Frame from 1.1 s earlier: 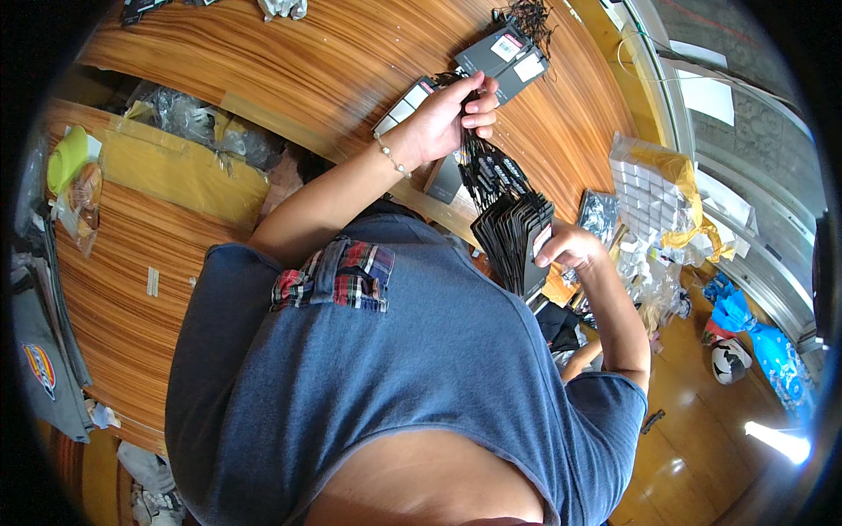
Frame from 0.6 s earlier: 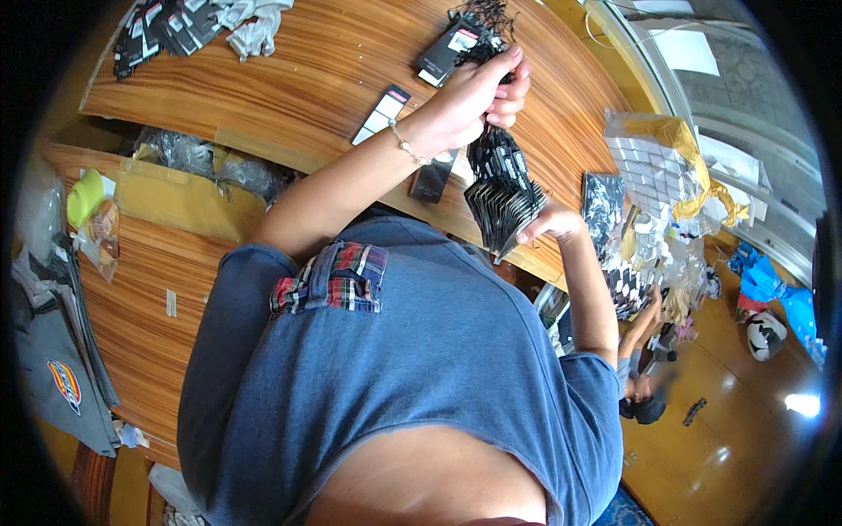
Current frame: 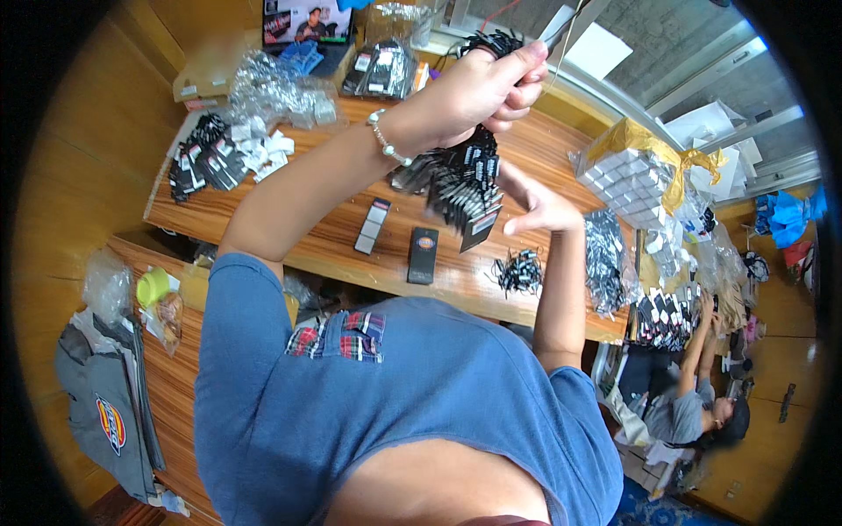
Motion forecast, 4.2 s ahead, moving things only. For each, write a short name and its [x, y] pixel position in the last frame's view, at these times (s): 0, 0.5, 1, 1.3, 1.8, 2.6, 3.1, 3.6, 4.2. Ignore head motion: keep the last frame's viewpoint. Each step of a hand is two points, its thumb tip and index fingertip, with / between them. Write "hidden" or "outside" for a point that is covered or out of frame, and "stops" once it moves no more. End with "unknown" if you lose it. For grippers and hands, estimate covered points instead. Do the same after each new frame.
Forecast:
bundle of black hang tags with strings: [460, 178] [428, 175] [400, 174] [397, 195] [375, 222] [353, 248] [318, 217] [302, 200] [310, 188]
left hand: [545, 46]/[529, 83] outside/[467, 38] [420, 3]/[424, 26] [353, 44]/[361, 54] [325, 210]/[362, 210] [297, 154]/[315, 175] [257, 130]/[286, 151] [241, 140]/[243, 154] [269, 135]/[270, 148]
right hand: [504, 236]/[482, 155] [412, 84]/[404, 82] [387, 89]/[401, 117] [370, 126]/[384, 145] [340, 183]/[356, 199] [325, 208]/[339, 224] [339, 195]/[333, 160] [445, 158]/[446, 165] [442, 158]/[445, 165]

